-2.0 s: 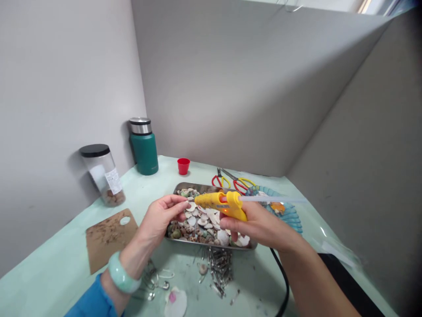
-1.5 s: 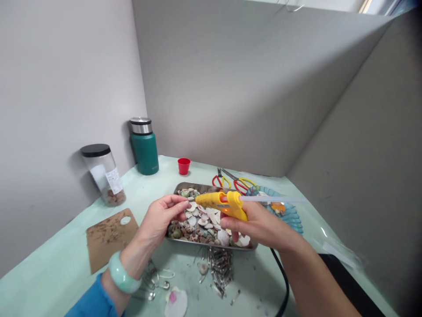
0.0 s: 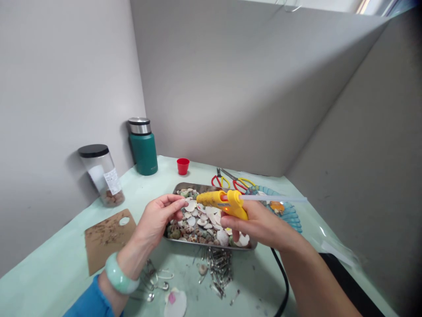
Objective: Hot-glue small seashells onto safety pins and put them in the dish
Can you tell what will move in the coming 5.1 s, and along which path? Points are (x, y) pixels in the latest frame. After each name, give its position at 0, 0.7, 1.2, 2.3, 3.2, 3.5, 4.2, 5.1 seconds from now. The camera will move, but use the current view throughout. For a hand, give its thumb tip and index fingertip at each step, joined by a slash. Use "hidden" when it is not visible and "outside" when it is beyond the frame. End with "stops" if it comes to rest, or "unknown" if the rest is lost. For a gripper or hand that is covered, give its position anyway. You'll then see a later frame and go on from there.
yellow hot glue gun: (226, 201) (223, 202) (227, 202) (249, 221) stops
small seashell: hidden hidden hidden hidden (206, 211) (204, 204) (197, 205) (196, 205)
left hand: (184, 201)/(184, 200) (184, 201)/(183, 200) (184, 200)/(182, 200) (185, 201)/(184, 201) (189, 204)/(189, 203) (191, 205)/(191, 205) stops
right hand: (221, 219)/(222, 221) (219, 220)/(222, 222) (224, 219)/(231, 220) (204, 230)/(200, 233) (209, 210)/(210, 210) (207, 205)/(208, 204) (206, 211)/(198, 213) (206, 211)/(198, 214)

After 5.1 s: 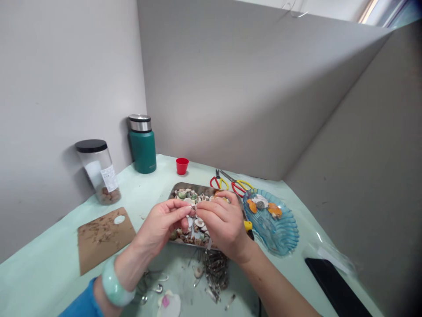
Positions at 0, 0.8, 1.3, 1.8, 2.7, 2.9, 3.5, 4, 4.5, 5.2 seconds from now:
right hand: (204, 213)/(197, 217) (203, 212)/(198, 214) (203, 212)/(196, 210) (199, 215)/(197, 212) (205, 208)/(200, 208) (203, 209)/(199, 209) stops

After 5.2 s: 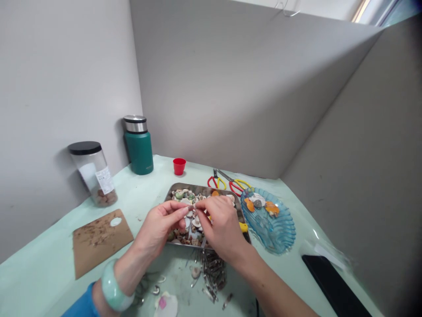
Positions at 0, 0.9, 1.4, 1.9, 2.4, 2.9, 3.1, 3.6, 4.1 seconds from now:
yellow hot glue gun: (243, 227) (243, 227) (243, 227) (243, 227) (243, 227) (243, 227) (243, 227) (243, 227) (218, 212)
right hand: (200, 210)/(197, 212) (200, 209)/(197, 210) (200, 208)/(200, 208) (201, 211)/(199, 212) (201, 211)/(201, 214) (201, 211)/(200, 214) (200, 211)/(198, 209) (224, 201)/(222, 202) (230, 212)/(228, 207)

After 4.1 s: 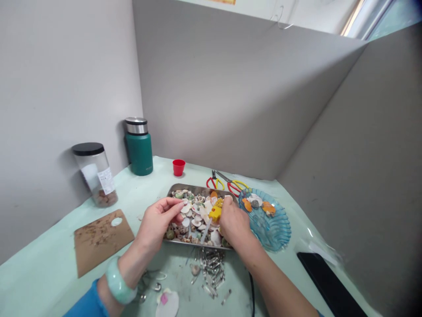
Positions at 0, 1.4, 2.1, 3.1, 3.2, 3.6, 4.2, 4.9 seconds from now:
yellow hot glue gun: (217, 211) (225, 206) stops
right hand: (228, 212)/(226, 207) (226, 200)/(218, 204) (225, 201)/(219, 202) (227, 205)/(220, 202) (227, 204)/(220, 202) (226, 204)/(220, 202) (226, 204)/(223, 204) (226, 205)/(222, 204)

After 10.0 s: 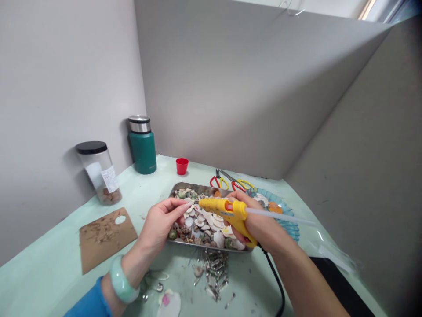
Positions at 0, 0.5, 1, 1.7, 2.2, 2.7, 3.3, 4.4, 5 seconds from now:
yellow hot glue gun: (228, 210) (227, 211) (227, 212) (225, 213) (227, 211) (227, 212) (217, 216) (207, 230) (207, 230)
silver safety pin: (189, 203) (189, 203) (188, 203) (188, 203) (188, 203) (189, 203) hidden (198, 210) (199, 212)
small seashell: (191, 203) (191, 203) (190, 203) (190, 203) (190, 203) (191, 203) (188, 203) (200, 210) (201, 212)
left hand: (189, 206)/(188, 206) (188, 205)/(188, 205) (187, 204)/(187, 204) (187, 204)/(188, 204) (186, 205)/(187, 205) (186, 204)/(187, 205) (186, 204)/(187, 204) (196, 213)/(196, 211) (198, 215)/(197, 212)
right hand: (229, 199)/(229, 204) (228, 198)/(229, 205) (228, 199)/(229, 206) (227, 200)/(227, 207) (229, 198)/(229, 206) (229, 199)/(228, 206) (225, 206)/(224, 207) (206, 213)/(206, 216) (206, 215)/(207, 217)

